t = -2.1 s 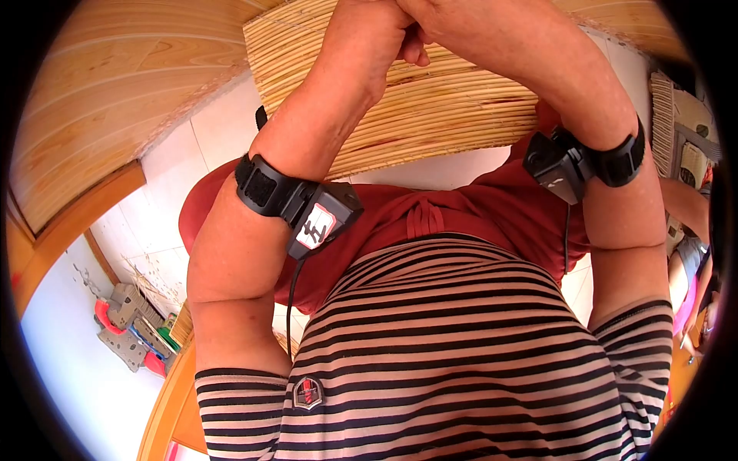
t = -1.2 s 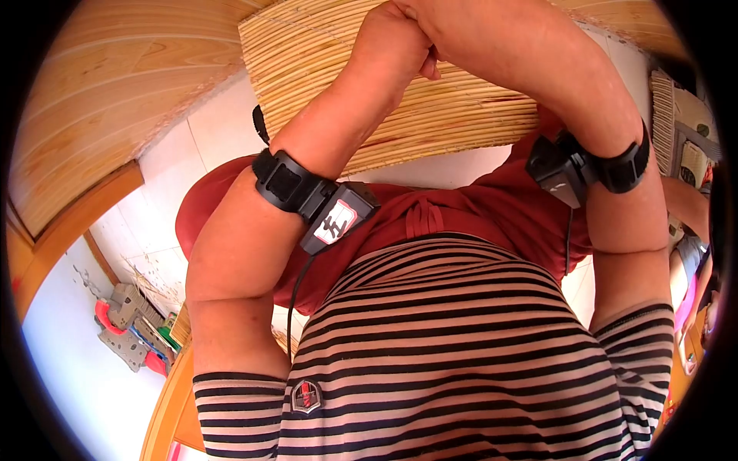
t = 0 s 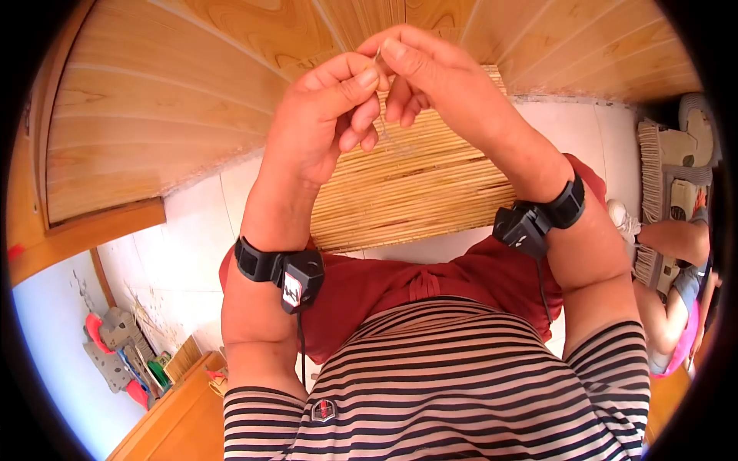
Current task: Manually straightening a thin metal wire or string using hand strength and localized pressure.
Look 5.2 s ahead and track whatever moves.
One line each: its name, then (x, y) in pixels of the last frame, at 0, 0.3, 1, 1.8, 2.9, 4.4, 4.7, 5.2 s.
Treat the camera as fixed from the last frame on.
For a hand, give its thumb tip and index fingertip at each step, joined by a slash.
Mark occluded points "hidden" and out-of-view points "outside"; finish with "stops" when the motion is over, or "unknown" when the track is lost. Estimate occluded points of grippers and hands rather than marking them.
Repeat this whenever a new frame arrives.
thin twisted silver wire: (381, 98) (372, 69) (416, 75) (417, 73) (401, 57) (416, 106) stops
left hand: (374, 64)/(382, 87) (369, 54)/(378, 74) (411, 67)/(412, 83) (410, 70)/(411, 67) (375, 51)/(390, 68) (424, 113)/(417, 108) (413, 103)/(417, 107) (423, 105)/(428, 112)
right hand: (386, 38)/(371, 66) (392, 51)/(385, 101) (417, 53)/(418, 55) (418, 42)/(447, 88) (435, 24)/(413, 31) (405, 51)/(419, 69) (401, 48)/(420, 70) (402, 60)/(417, 76)

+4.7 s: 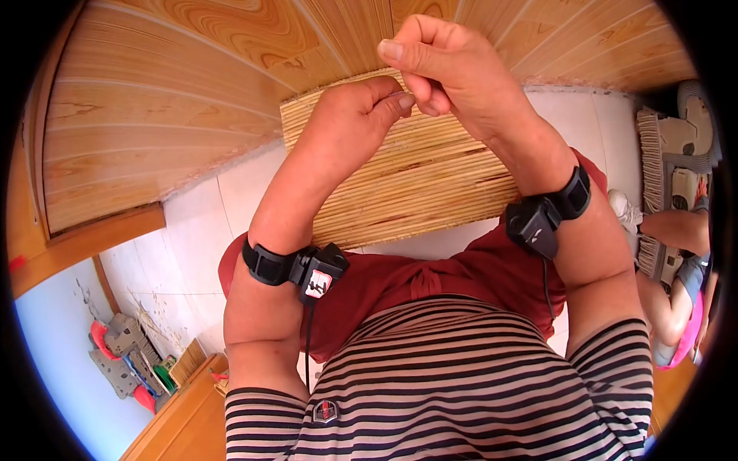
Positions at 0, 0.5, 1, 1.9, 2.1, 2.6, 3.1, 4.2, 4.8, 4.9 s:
thin twisted silver wire: (406, 96) (406, 98) (403, 95) (396, 90) (402, 85) (407, 83) (406, 80) (400, 76) (397, 77) hidden
left hand: (401, 95)/(406, 100) (412, 97)/(418, 104) (419, 106)/(419, 81) (398, 85)/(407, 80) (399, 85)/(403, 77) (395, 72)/(392, 68) (401, 75)/(399, 69) (399, 79)/(402, 73) (391, 83)/(396, 73) (392, 83)/(398, 67)
right hand: (383, 38)/(404, 60) (385, 51)/(403, 67) (355, 86)/(384, 98) (388, 45)/(398, 65) (391, 36)/(403, 59) (397, 33)/(409, 58) (402, 31)/(410, 58) (402, 35)/(419, 61) (400, 38)/(413, 64) (400, 41)/(412, 65)

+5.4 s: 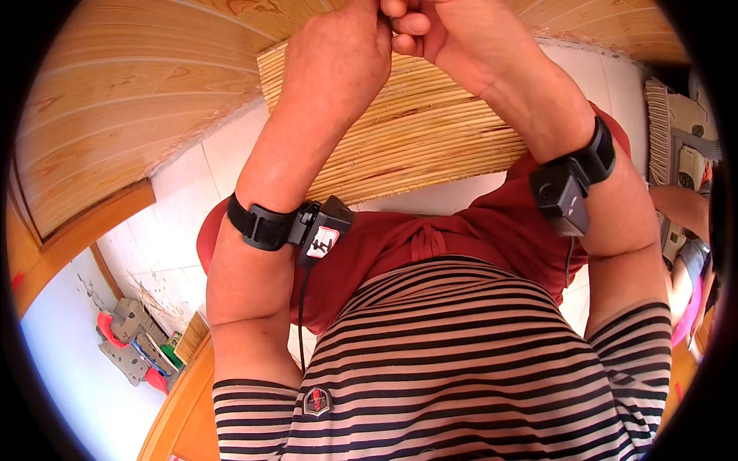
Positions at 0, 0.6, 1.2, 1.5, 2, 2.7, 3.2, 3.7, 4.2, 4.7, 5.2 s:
thin twisted silver wire: hidden hidden hidden hidden (370, 16) (346, 40) (353, 49) (356, 25) (352, 13) (363, 12) (370, 13)
left hand: (375, 17)/(375, 11) (388, 34)/(390, 44) (383, 42)/(396, 50) (380, 29)/(385, 35) (357, 18)/(364, 12) outside outside outside outside outside outside/(402, 5)
right hand: outside outside/(382, 4) outside/(385, 2) outside outside outside/(433, 71) (386, 30)/(403, 87) (390, 19)/(390, 72) (376, 7)/(377, 39) (381, 9)/(382, 31) (386, 13)/(389, 33)

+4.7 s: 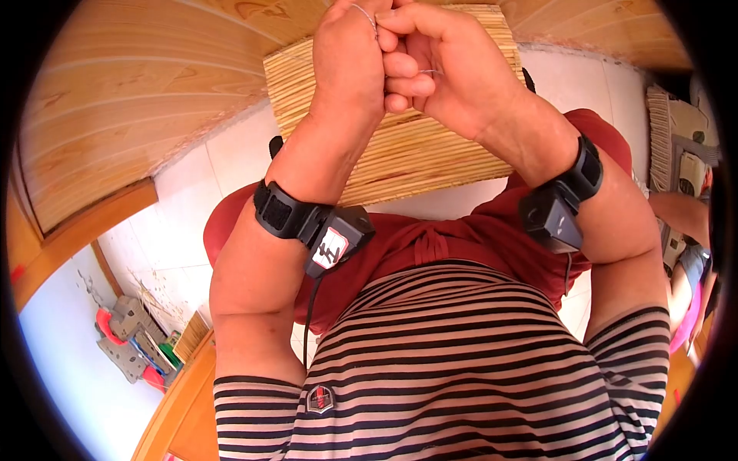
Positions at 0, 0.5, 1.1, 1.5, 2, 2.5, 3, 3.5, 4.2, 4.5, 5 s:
thin twisted silver wire: (371, 21) (378, 22) (381, 23) (429, 69) (448, 62) (433, 68) (371, 38) (374, 36) (410, 56) stops
left hand: outside/(401, 8) outside/(408, 14) outside/(409, 13) (389, 7)/(408, 26) (405, 8)/(416, 26) (389, 14)/(405, 33) (374, 18)/(384, 32) (375, 16)/(390, 34) outside/(388, 13) outside/(392, 8) (363, 6)/(392, 20)
right hand: (389, 18)/(389, 40) (393, 22)/(396, 42) (394, 23)/(397, 42) (395, 28)/(400, 48) (413, 20)/(417, 42) (394, 27)/(401, 52) (376, 19)/(398, 44) (382, 20)/(401, 47) (375, 5)/(385, 38) (373, 9)/(377, 38) (375, 12)/(377, 41)

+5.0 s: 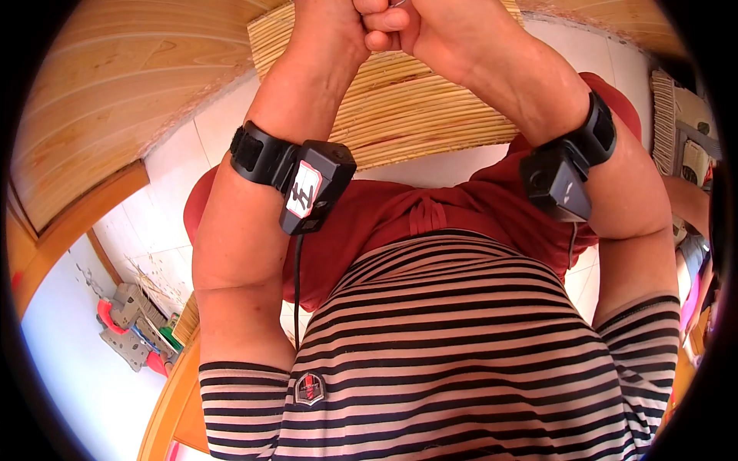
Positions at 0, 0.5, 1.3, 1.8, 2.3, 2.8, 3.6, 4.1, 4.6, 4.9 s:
thin twisted silver wire: (397, 3) (395, 7) (406, 11) (414, 13) (440, 24) outside hidden hidden hidden hidden
right hand: outside outside outside outside outside/(413, 5) outside (291, 28)/(331, 49) unknown

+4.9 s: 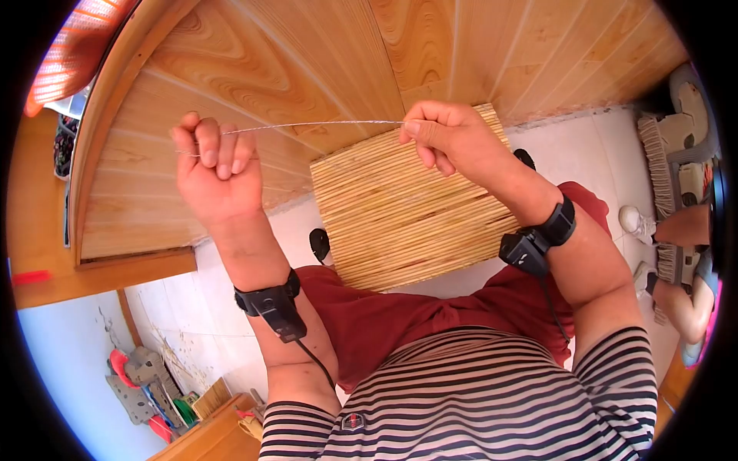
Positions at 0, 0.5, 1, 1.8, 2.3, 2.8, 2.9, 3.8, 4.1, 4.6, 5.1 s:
thin twisted silver wire: (302, 123) (283, 137) (298, 138) (331, 128) (356, 154) (425, 85) (419, 89) (395, 144) (390, 152) (327, 143) (378, 193)
left hand: (177, 123)/(193, 114) (150, 151)/(165, 140) (177, 136)/(195, 121) (298, 100)/(351, 88) (365, 128)/(389, 115) (437, 202)/(447, 202) (407, 162)/(421, 159) (288, 110)/(302, 110) (375, 127)/(389, 142) (298, 112)/(307, 112) (311, 115)/(332, 117)
right hand: (410, 124)/(406, 140) (405, 134)/(404, 147) (413, 112)/(397, 116) (409, 104)/(399, 109) (397, 110)/(381, 149) (413, 92)/(401, 111) (409, 97)/(398, 119) (382, 158)/(370, 167) (378, 171)/(368, 178) (374, 191)/(366, 205) (386, 207)/(384, 219)

